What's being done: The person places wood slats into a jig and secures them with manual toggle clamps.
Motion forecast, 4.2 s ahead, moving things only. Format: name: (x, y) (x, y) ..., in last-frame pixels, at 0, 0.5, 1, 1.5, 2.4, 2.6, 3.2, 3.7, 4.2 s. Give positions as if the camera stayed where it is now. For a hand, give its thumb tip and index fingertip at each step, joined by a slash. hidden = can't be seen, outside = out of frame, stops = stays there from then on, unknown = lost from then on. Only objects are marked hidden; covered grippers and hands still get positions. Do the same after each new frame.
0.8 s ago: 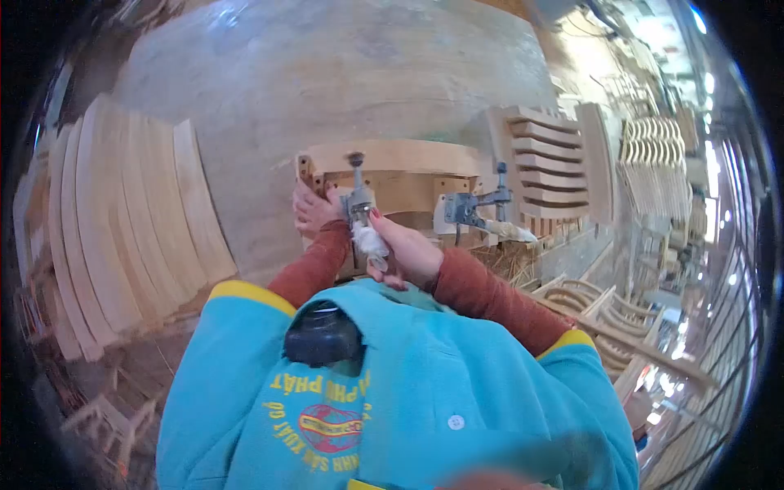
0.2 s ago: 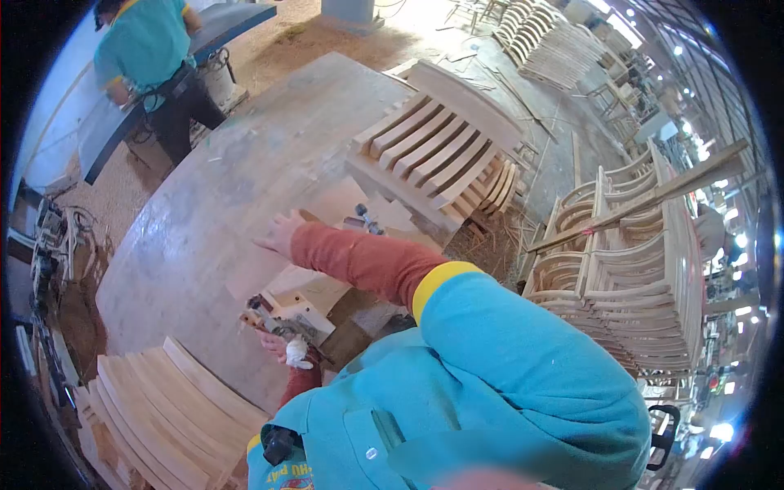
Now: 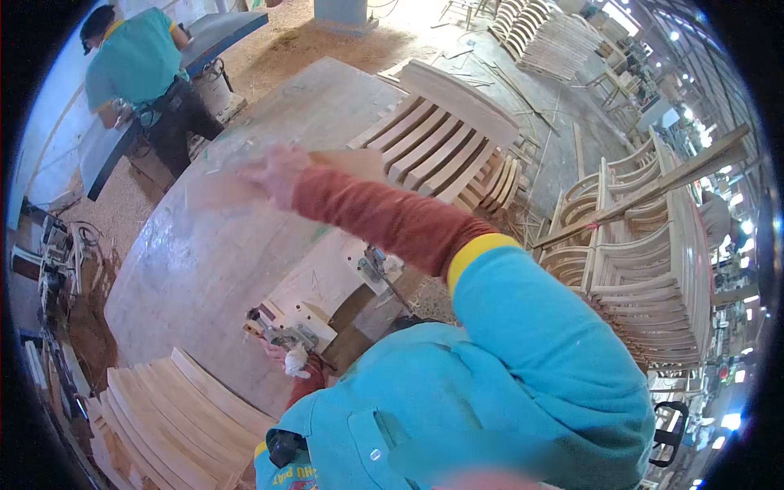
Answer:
curved wooden slat: (288, 178) (423, 138) (428, 144) stops
curved wooden slat: (458, 105) (458, 105) (452, 103) (437, 110) (293, 256) (279, 236) (268, 238) (265, 249) (294, 271)
left hand: (285, 352)/(262, 364) (287, 365)/(263, 377) (293, 368)/(267, 381) (298, 372)/(270, 385) (274, 265)/(269, 241) (251, 248)/(249, 238) (257, 240)/(253, 233) (255, 249)/(252, 240) (285, 273)/(288, 266)
right hand: (272, 196)/(246, 177) (421, 144)/(420, 121) (471, 111)/(472, 103) (448, 134)/(451, 102) (338, 251)/(296, 230) (376, 264)/(362, 225) (333, 341)/(322, 310) (291, 375)/(274, 345) (298, 372)/(281, 349)

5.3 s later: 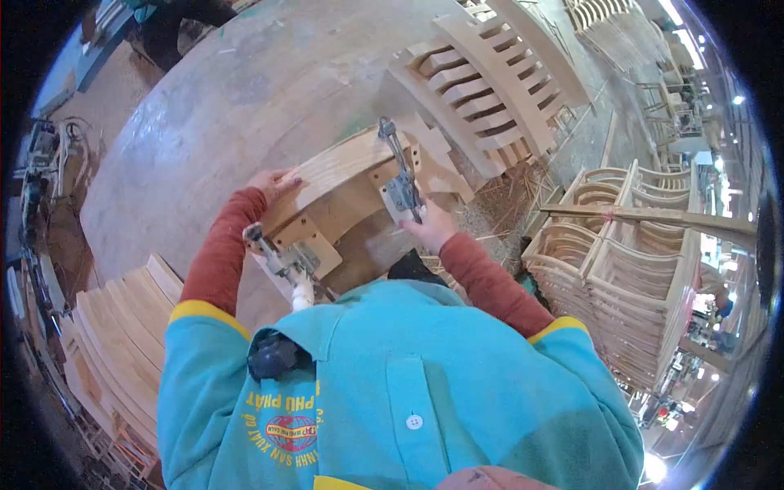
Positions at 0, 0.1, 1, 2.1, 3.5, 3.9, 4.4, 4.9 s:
curved wooden slat: (328, 170) (330, 167) (316, 181) (278, 164) outside outside outside hidden
wooden jig with grey toggle clamps: (345, 206) (345, 206) (345, 206) (309, 197) (377, 10) stops
wooden jig with black-handled toggle clamp: hidden hidden hidden hidden hidden hidden (235, 135) (203, 162)
left hand: (299, 180)/(298, 172) (298, 180)/(298, 173) (292, 287)/(318, 285) (304, 257)/(282, 257) (300, 188)/(311, 192) (272, 141)/(267, 138) (285, 95)/(259, 91) (278, 112)/(280, 116)
right hand: (406, 223)/(417, 192) (409, 221)/(419, 189) (411, 219)/(416, 186) (373, 183)/(369, 149) (395, 38)/(381, 15) (459, 159)/(447, 135) (479, 230)/(473, 212) (450, 222)/(435, 210)

